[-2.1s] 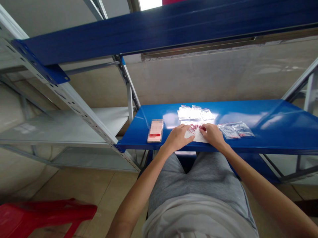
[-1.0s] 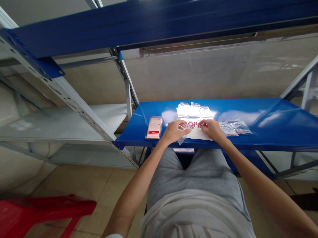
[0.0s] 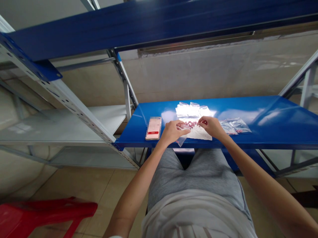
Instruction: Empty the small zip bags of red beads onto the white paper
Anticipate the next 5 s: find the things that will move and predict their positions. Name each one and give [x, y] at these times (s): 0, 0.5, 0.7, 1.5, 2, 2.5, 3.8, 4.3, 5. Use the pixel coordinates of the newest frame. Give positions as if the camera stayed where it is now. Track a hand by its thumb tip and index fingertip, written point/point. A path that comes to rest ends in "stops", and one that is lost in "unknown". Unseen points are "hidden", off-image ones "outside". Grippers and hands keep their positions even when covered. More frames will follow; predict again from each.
small clear zip bag with red beads: [183, 136] [185, 136] [185, 136] [184, 136] [185, 137] [185, 137] [187, 130] stops
left hand: [190, 131]/[185, 125] [194, 135]/[191, 127] [194, 134]/[191, 127] [193, 134]/[189, 126] [194, 135]/[191, 127] [194, 135]/[191, 127] [186, 123]/[184, 123] [187, 123]/[186, 123] [189, 123]/[189, 126]
right hand: [199, 123]/[198, 124] [192, 126]/[192, 128] [192, 126]/[188, 127] [200, 125]/[199, 126] [190, 126]/[190, 129] [190, 128]/[196, 135] [194, 124]/[196, 126] stops

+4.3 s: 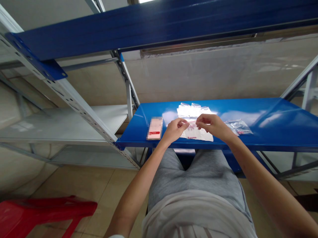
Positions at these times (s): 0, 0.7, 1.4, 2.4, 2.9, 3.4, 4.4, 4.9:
small clear zip bag with red beads: [191, 130] [192, 131] [193, 132] [221, 132] [258, 119] [255, 123] [259, 125] [259, 125]
small clear zip bag: hidden hidden hidden hidden hidden [215, 110] [192, 103] [193, 116]
left hand: [189, 124]/[188, 124] [191, 123]/[191, 126] [192, 124]/[191, 126] [213, 125]/[213, 126] [249, 115]/[250, 113] [222, 113]/[222, 108] [191, 108]/[191, 108] [188, 117]/[189, 108]
right hand: [195, 123]/[197, 125] [195, 124]/[198, 127] [192, 125]/[192, 129] [219, 134]/[218, 139] [259, 120]/[262, 120] [257, 121]/[256, 120] [214, 114]/[213, 112] [199, 114]/[204, 112]

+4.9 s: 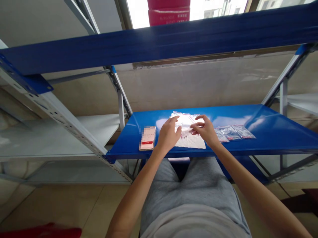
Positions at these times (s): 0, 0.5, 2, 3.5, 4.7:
small clear zip bag: [185, 126] [186, 132] [182, 131] [185, 134] [186, 136]
left hand: [179, 127]/[181, 118] [188, 134]/[186, 122] [187, 134]/[183, 125] [192, 139]/[188, 129] [193, 141]/[190, 131]
right hand: [190, 124]/[195, 121] [183, 129]/[185, 136] [200, 130]/[199, 131] [199, 133]/[199, 134] [201, 131]/[199, 131]

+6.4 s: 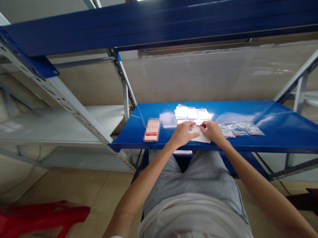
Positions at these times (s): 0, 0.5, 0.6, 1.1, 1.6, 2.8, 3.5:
small clear zip bag: [193, 131] [193, 131] [193, 130] [192, 131] [188, 132] [186, 135] [185, 135]
left hand: [200, 134]/[198, 125] [200, 134]/[197, 125] [200, 134]/[197, 125] [199, 133]/[196, 125] [196, 134]/[193, 126] [196, 133]/[190, 126] [196, 134]/[190, 126]
right hand: [201, 127]/[201, 128] [195, 124]/[196, 127] [195, 125]/[194, 128] [203, 125]/[202, 127] [201, 122]/[201, 124] [199, 126]/[199, 127] [200, 126]/[199, 127]

